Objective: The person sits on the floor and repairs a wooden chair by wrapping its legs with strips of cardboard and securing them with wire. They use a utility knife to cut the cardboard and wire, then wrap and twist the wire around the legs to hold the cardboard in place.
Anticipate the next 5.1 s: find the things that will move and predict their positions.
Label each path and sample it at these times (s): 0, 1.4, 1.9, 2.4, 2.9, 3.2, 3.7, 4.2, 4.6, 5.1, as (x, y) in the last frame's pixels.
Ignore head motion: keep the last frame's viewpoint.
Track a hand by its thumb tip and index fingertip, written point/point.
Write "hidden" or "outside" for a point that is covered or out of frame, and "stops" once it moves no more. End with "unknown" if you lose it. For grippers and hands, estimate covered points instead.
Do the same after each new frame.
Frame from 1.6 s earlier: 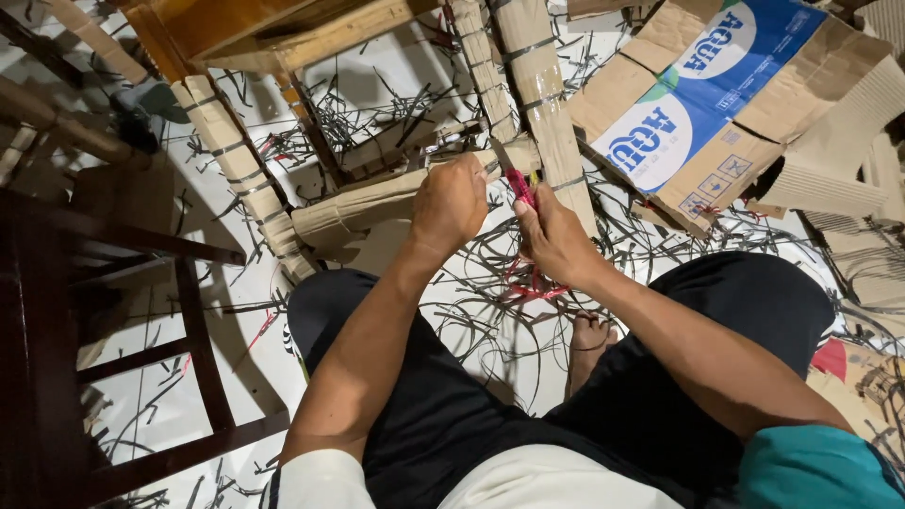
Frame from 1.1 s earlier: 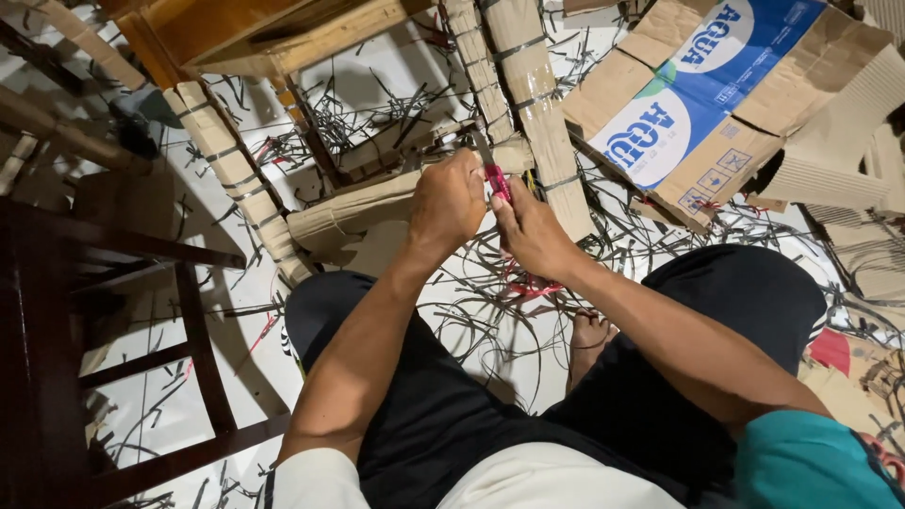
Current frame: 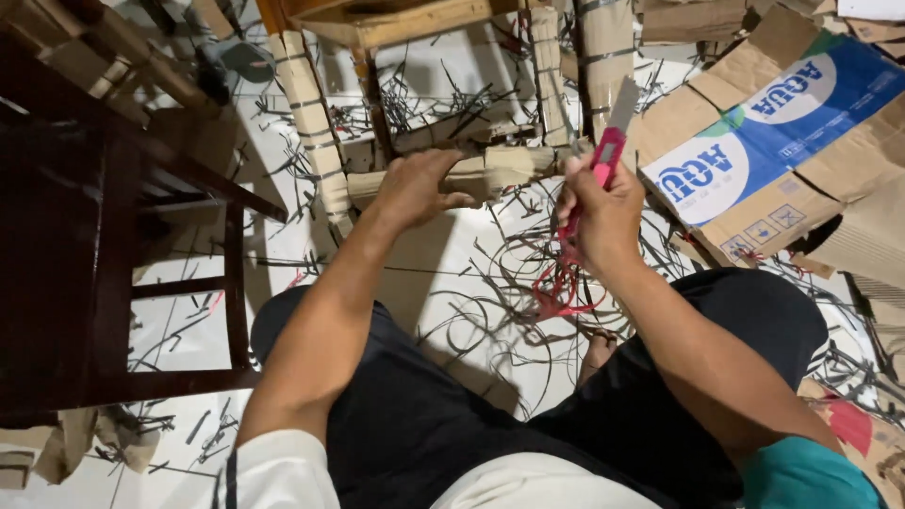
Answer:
pink utility knife with red cord: (607, 156) (563, 111) (537, 98) (520, 110) (501, 112) (497, 116) (492, 127) (466, 144) (453, 160) (464, 164)
thin black tie strip: (570, 134) hidden (504, 83) (491, 100) (466, 106) (461, 106) (460, 130) (439, 108) (431, 142) (441, 138)
left hand: (461, 197)/(457, 159) (391, 204)/(398, 168) (393, 190)/(391, 187) (387, 156)/(385, 151) (411, 207)/(423, 156) (436, 175)/(435, 168) (430, 158)/(428, 158) (436, 160)/(429, 158) (433, 197)/(432, 164) (416, 180)/(414, 182)
right hand: (570, 161)/(572, 172) (530, 119)/(534, 125) (508, 110)/(513, 117) (491, 122)/(493, 127) (480, 130)/(483, 132) (477, 130)/(479, 131) (472, 145)/(472, 147) (457, 162)/(454, 168) (440, 178)/(440, 160) (444, 173)/(443, 158)

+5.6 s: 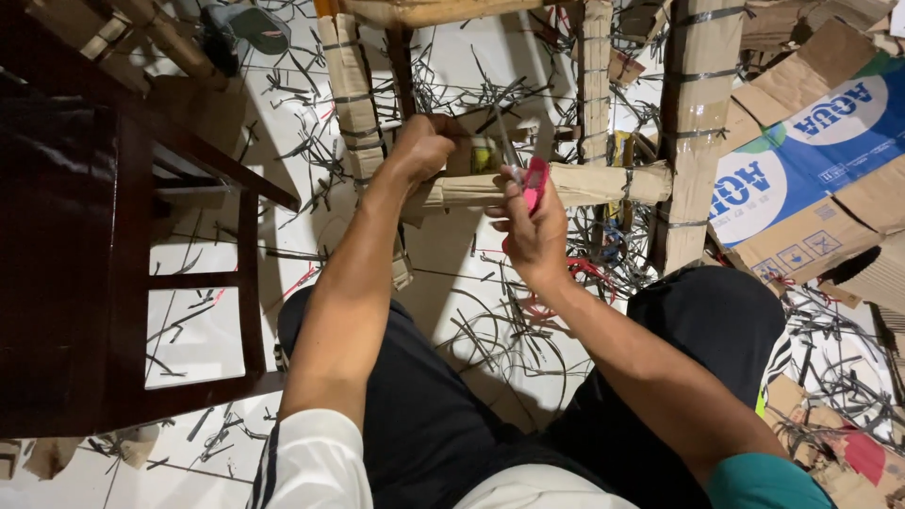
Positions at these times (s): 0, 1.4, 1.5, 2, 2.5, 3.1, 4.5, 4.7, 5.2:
pink utility knife with red cord: (533, 182) (603, 150) (590, 155) (568, 199) (591, 206) (658, 262) (609, 253) (587, 244) (561, 228)
thin black tie strip: (505, 144) (536, 172) (538, 172) (544, 177) (534, 189) (561, 190) (568, 204) (547, 201) (519, 192)
left hand: (455, 157)/(467, 141) (504, 197)/(492, 200) (509, 184)/(497, 197) (504, 181)/(495, 191) (504, 188)/(497, 185) (519, 199)/(513, 177) (526, 196)/(513, 175) (523, 196)/(512, 177) (534, 198)/(525, 203)
right hand: (514, 186)/(506, 176) (577, 156)/(582, 161) (563, 165)/(570, 166) (537, 206)/(554, 205) (558, 210)/(559, 216) (619, 266)/(623, 258) (573, 250)/(576, 261) (554, 239)/(557, 251) (531, 225)/(532, 235)

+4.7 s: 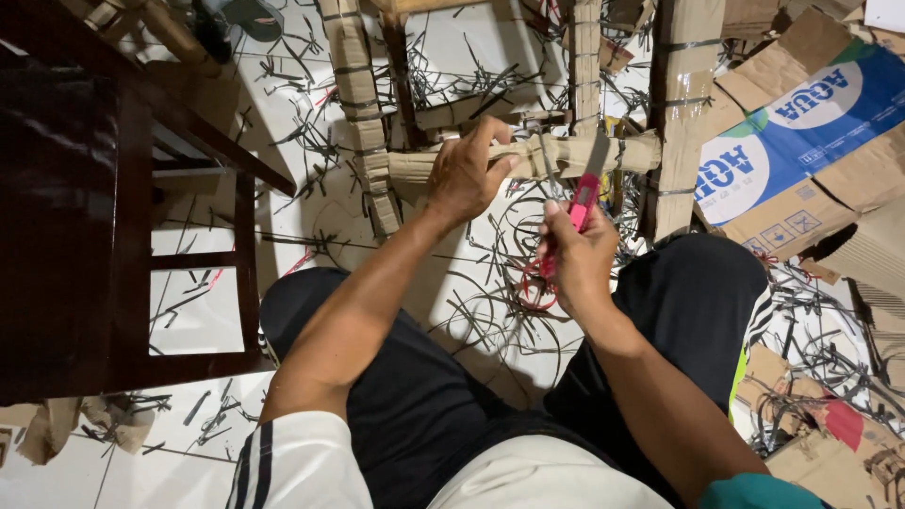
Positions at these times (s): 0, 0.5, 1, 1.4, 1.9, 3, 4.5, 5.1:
pink utility knife with red cord: (583, 202) (557, 189) (644, 149) (839, 138) (544, 289) (481, 300) stops
thin black tie strip: (543, 167) (516, 158) (516, 162) (516, 164) (501, 152) (514, 158) (517, 185) (513, 188)
left hand: (518, 165)/(508, 146) (530, 163)/(521, 170) (524, 166)/(517, 174) (518, 160)/(516, 174) (508, 148)/(505, 158) (523, 159)/(514, 140) (516, 166)/(511, 157) (522, 168)/(507, 145)
right hand: (550, 202)/(553, 214) (528, 190)/(528, 200) (658, 147)/(622, 140) (841, 152)/(790, 135) (542, 278)/(540, 281) (532, 210)/(513, 215) (524, 171)/(517, 170) (525, 177)/(516, 178)

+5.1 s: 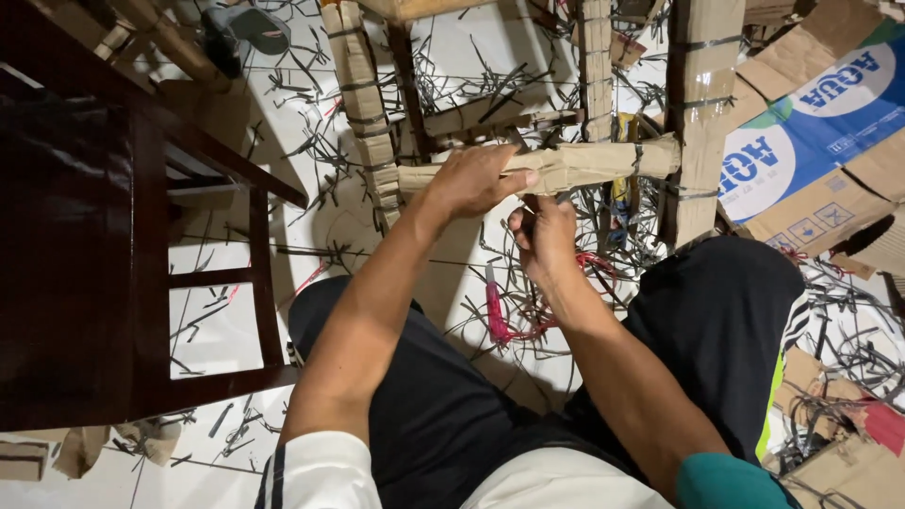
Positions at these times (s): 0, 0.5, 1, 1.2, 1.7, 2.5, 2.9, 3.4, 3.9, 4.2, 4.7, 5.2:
thin black tie strip: (525, 198) (506, 211) (513, 157) (510, 179) (510, 194) (506, 191) (504, 180) (511, 190) (513, 180) (516, 184) (507, 187) (504, 187)
left hand: (533, 178)/(518, 153) (526, 185)/(541, 143) (527, 168)/(500, 160) (522, 149)/(502, 148) (519, 149)/(518, 153) (519, 201)/(514, 220) (507, 194)/(511, 214) (520, 208)/(514, 223) (516, 227)/(513, 215) (516, 216)/(506, 205) (511, 215)/(515, 215) (500, 198)/(502, 198)
right hand: (537, 187)/(527, 188) (502, 230)/(485, 232) (514, 202)/(511, 205) (513, 201)/(513, 207) (513, 202)/(516, 210) (524, 223)/(514, 232) (523, 232)/(520, 234) (523, 198)/(510, 209) (522, 186)/(514, 197) (528, 191)/(520, 195) (515, 215)/(506, 184) (511, 223)/(505, 212)

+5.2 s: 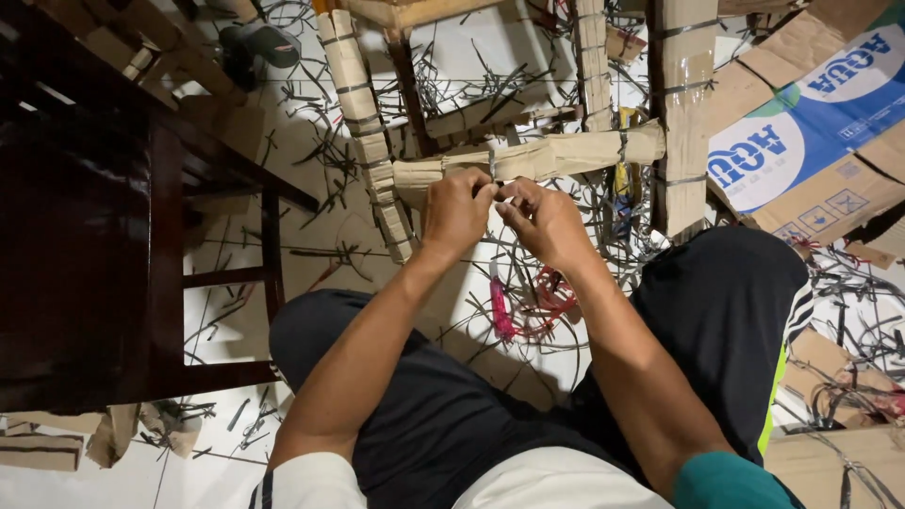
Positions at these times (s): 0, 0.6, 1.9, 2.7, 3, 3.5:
thin black tie strip: (496, 178) (493, 174) (497, 173) (492, 175) (494, 166) (509, 157)
left hand: (494, 189)/(496, 189) (491, 191)/(485, 159) (484, 149)/(472, 155) (495, 120)/(489, 150) (491, 144)/(495, 151) (498, 145)/(489, 128)
right hand: (504, 212)/(498, 203) (513, 192)/(497, 169) (519, 215)/(525, 230) (495, 211)/(497, 214) (499, 211)/(497, 219) (541, 180)/(537, 182)

